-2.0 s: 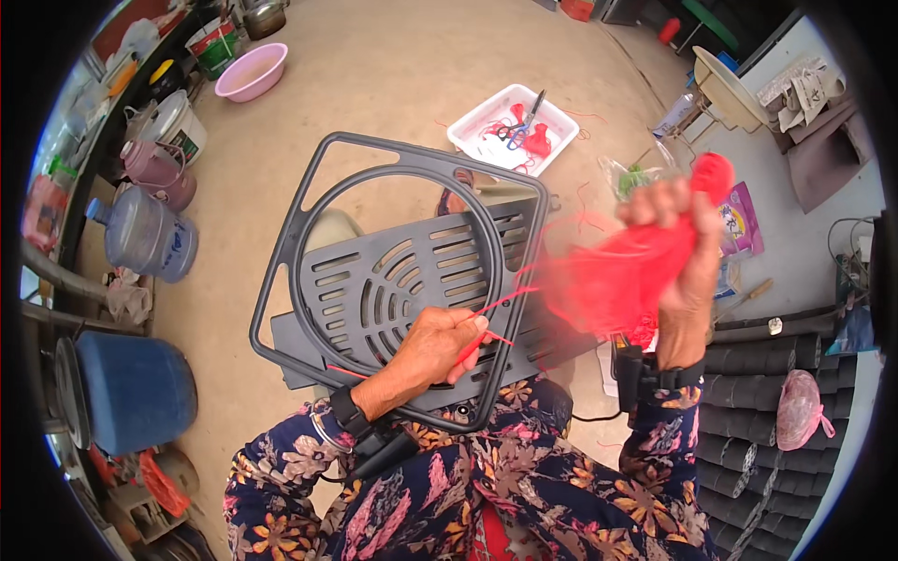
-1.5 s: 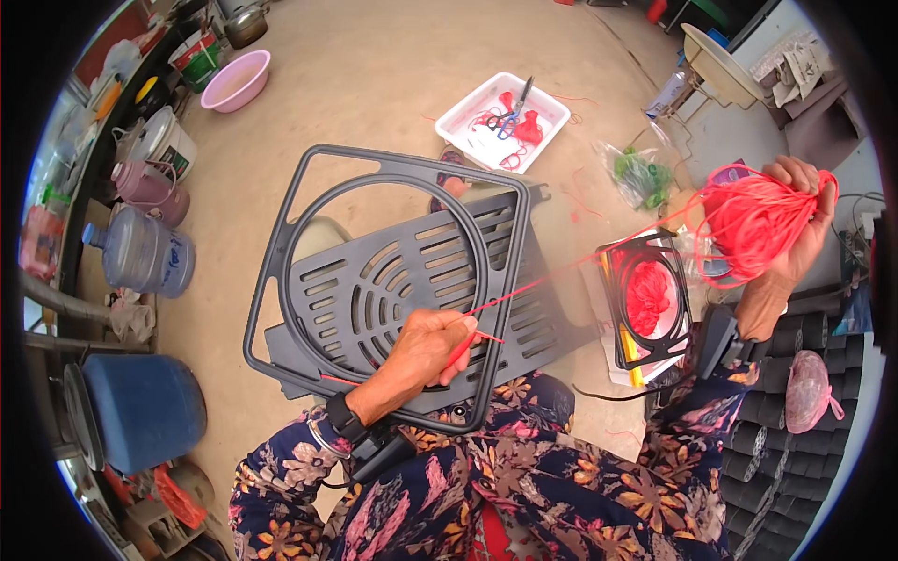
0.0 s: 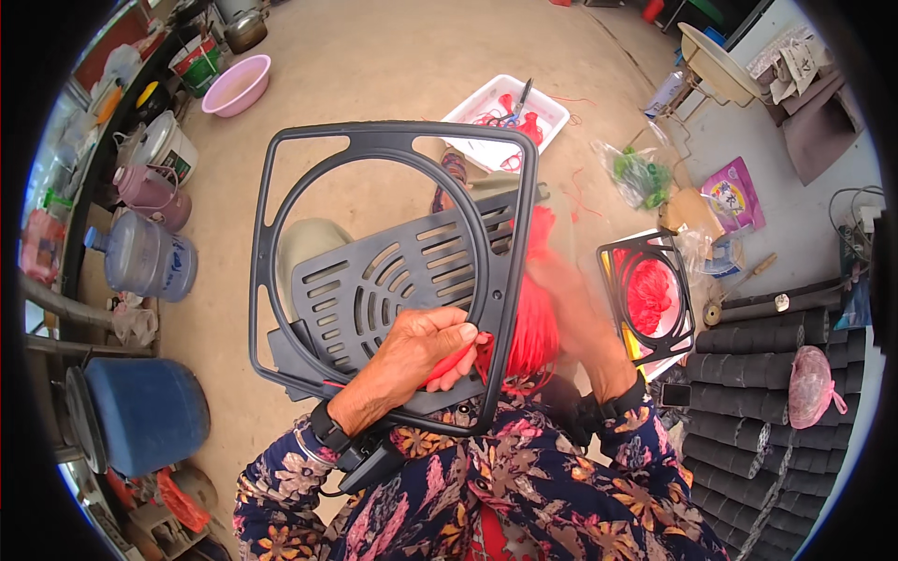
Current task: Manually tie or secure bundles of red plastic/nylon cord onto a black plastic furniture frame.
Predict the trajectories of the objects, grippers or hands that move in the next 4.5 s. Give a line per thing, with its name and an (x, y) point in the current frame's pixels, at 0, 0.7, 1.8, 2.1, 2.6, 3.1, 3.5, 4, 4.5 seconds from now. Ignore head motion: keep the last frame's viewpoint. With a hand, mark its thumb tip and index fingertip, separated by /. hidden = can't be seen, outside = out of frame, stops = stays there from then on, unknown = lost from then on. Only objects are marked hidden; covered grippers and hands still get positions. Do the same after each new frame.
bundle of red cord: (533, 306) (536, 293) (542, 354) (550, 360) (608, 305) (586, 307) (532, 315) (536, 311) (557, 309)
left hand: (474, 325)/(480, 347) (480, 330)/(480, 353) (476, 344)/(481, 348) stops
right hand: (534, 259)/(518, 245) (546, 250)/(531, 249) (527, 353)/(524, 346) (531, 359)/(533, 348) (586, 316)/(587, 312) (576, 274)/(569, 271) (532, 291)/(517, 272) (534, 281)/(521, 265) (564, 291)/(555, 273)

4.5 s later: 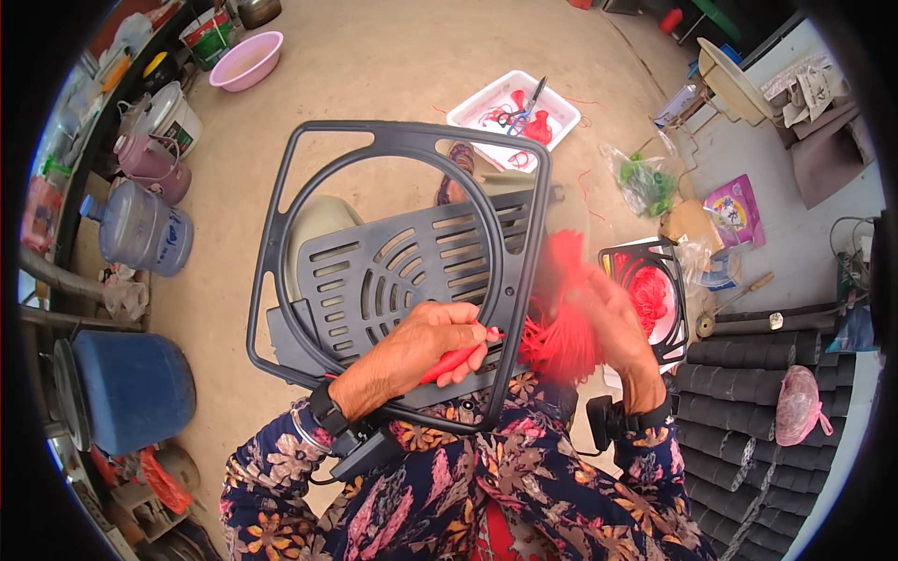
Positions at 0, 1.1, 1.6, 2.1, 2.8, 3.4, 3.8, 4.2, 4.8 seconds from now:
black plastic frame with round opening: (397, 269) (391, 284) (389, 269) (379, 271) (384, 259) (375, 258) (378, 272) (374, 289) (378, 287)
bundle of red cord: (565, 309) (486, 384) (487, 378) (491, 395) (583, 343) (545, 329) (473, 377) (486, 376) (488, 374)
left hand: (483, 331)/(485, 346) (484, 337)/(496, 346) (485, 332)/(496, 339) (486, 344)/(499, 351) (483, 319)/(494, 329) (474, 315)/(480, 325) (470, 321)/(487, 322) (470, 332)/(485, 336) (471, 331)/(487, 336)
right hand: (574, 290)/(565, 272) (499, 396)/(482, 345) (513, 393)/(492, 343) (500, 394)/(481, 354) (602, 346)/(589, 317) (568, 325)/(552, 299) (486, 381)/(465, 349) (514, 371)/(503, 338) (518, 360)/(516, 343)

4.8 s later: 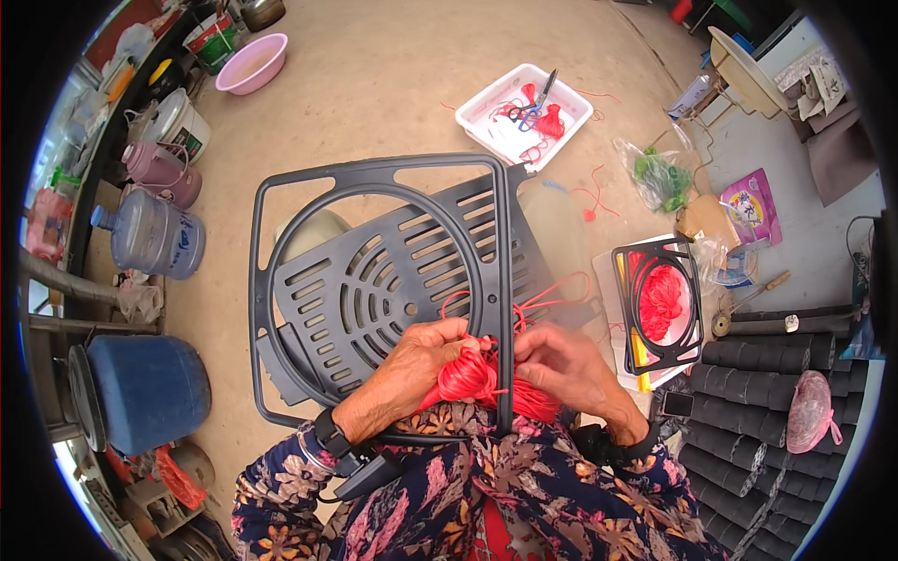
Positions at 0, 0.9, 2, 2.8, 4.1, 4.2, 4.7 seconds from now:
black plastic frame with round opening: (380, 296) (380, 288) (378, 278) (381, 261) (369, 267) (370, 266) (357, 259)
bundle of red cord: (491, 383) (497, 387) (711, 283) (665, 278) (555, 269) (565, 258) (535, 333)
left hand: (474, 340)/(491, 345) (479, 346)/(489, 354) (475, 327)/(480, 339) (475, 330)/(472, 346) (470, 330)/(456, 346) (470, 334)/(456, 348) (459, 309)/(452, 327)
right hand: (522, 369)/(520, 351) (517, 382)/(504, 359) (753, 265)/(733, 230) (667, 271)/(661, 256) (551, 262)/(541, 255) (563, 245)/(547, 242) (538, 346)/(526, 315)

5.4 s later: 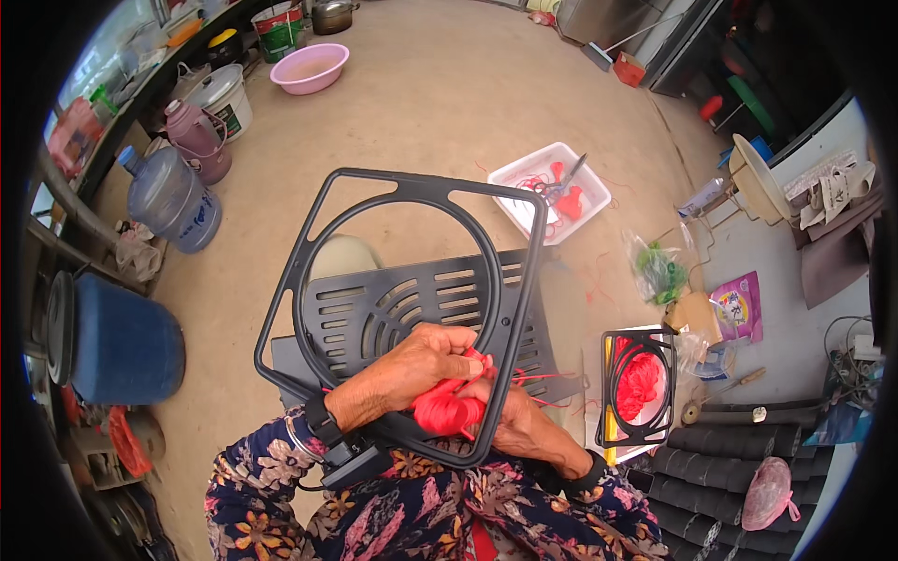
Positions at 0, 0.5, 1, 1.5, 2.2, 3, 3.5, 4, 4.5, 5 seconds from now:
black plastic frame with round opening: (401, 307) (397, 331) (393, 326) (416, 305) (426, 307) (487, 295) (385, 252) (319, 262) (345, 287) (375, 304)
bundle of red cord: (457, 412) (485, 426) (521, 406) (585, 387) (605, 424) (609, 395) (699, 441) (663, 452) (523, 391) (510, 334)
left hand: (482, 365)/(479, 370) (482, 394)/(486, 395) (477, 378)/(471, 387) (496, 380)/(483, 389) (505, 371)/(505, 378) (557, 370)/(553, 377) (466, 318)/(465, 326) (410, 309)/(411, 316) (427, 354)/(421, 363) (441, 391)/(441, 395)
right hand: (465, 427)/(457, 403) (520, 441)/(519, 407) (540, 405)/(530, 371) (604, 354)/(606, 345) (608, 432)/(599, 407) (597, 383)/(600, 382) (721, 436)/(733, 401) (713, 443)/(705, 409) (500, 376)/(504, 377) (495, 307)/(500, 299)

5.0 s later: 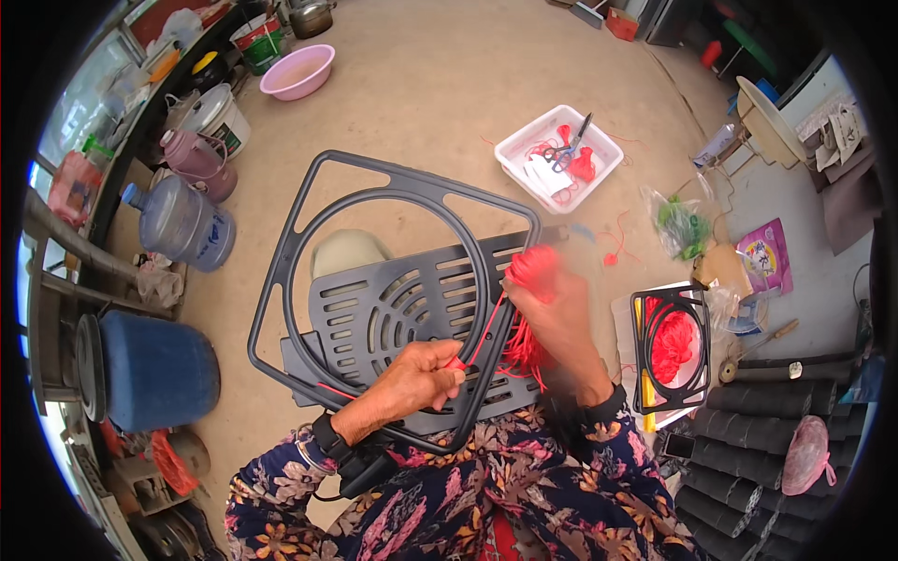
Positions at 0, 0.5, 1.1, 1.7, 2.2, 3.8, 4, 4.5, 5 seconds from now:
black plastic frame with round opening: (390, 295) (390, 307) (391, 310) (392, 308) (399, 297) (344, 263) (346, 254) (355, 232) (381, 264)
bundle of red cord: (530, 309) (536, 317) (540, 318) (541, 319) (538, 312) (541, 408) (513, 433) (535, 322) (509, 320)
left hand: (467, 375)/(467, 378) (450, 374)/(466, 373) (458, 363)/(460, 383) (481, 340)/(482, 348) (493, 333)/(464, 349) (464, 323)/(444, 339) (463, 325)/(453, 330) (471, 326)/(452, 330) (482, 350)/(457, 352)
right hand: (512, 283)/(517, 274) (517, 291)/(523, 277) (521, 289)/(519, 274) (525, 286)/(523, 270) (520, 282)/(530, 266) (558, 356)/(525, 344) (521, 436)/(490, 404) (524, 298)/(537, 277) (508, 302)/(513, 277)

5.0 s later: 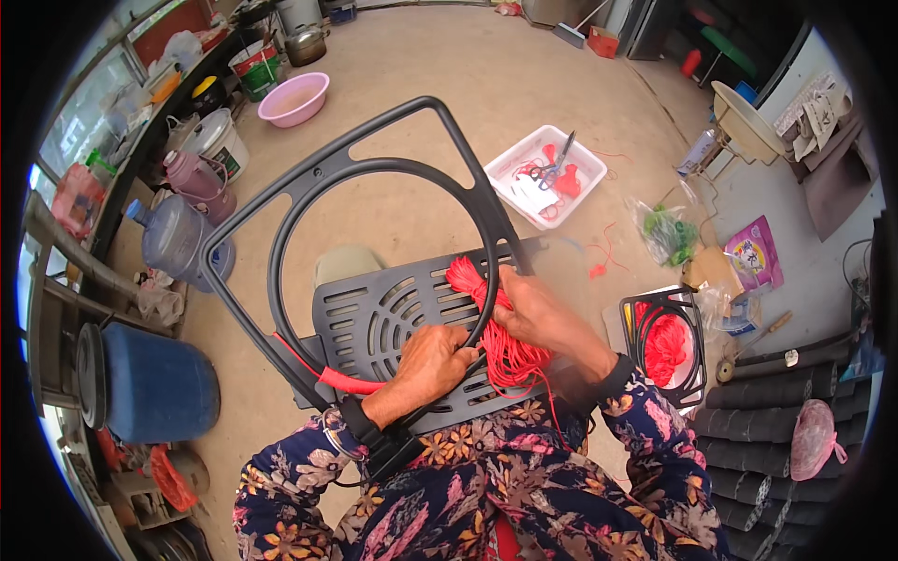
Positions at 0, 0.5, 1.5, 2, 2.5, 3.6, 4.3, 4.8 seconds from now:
black plastic frame with round opening: (379, 273) (384, 271) (371, 297) (379, 287) (371, 291) (387, 295) (377, 261) (381, 261)
bundle of red cord: (500, 323) (500, 322) (730, 382) (686, 421) (518, 369) (534, 359) (516, 307) (505, 301)
left hand: (475, 351)/(452, 355) (481, 350)/(456, 353) (466, 307)/(461, 321) (462, 306)/(465, 307) (465, 315)/(463, 316) (479, 327)/(477, 326) (476, 336)/(466, 331) (476, 345)/(466, 341)
right hand: (498, 306)/(501, 282) (483, 298)/(494, 280) (785, 315)/(757, 337) (724, 391)/(686, 365) (492, 355)/(488, 349) (505, 345)/(513, 340) (505, 301)/(518, 278) (512, 301)/(520, 287)

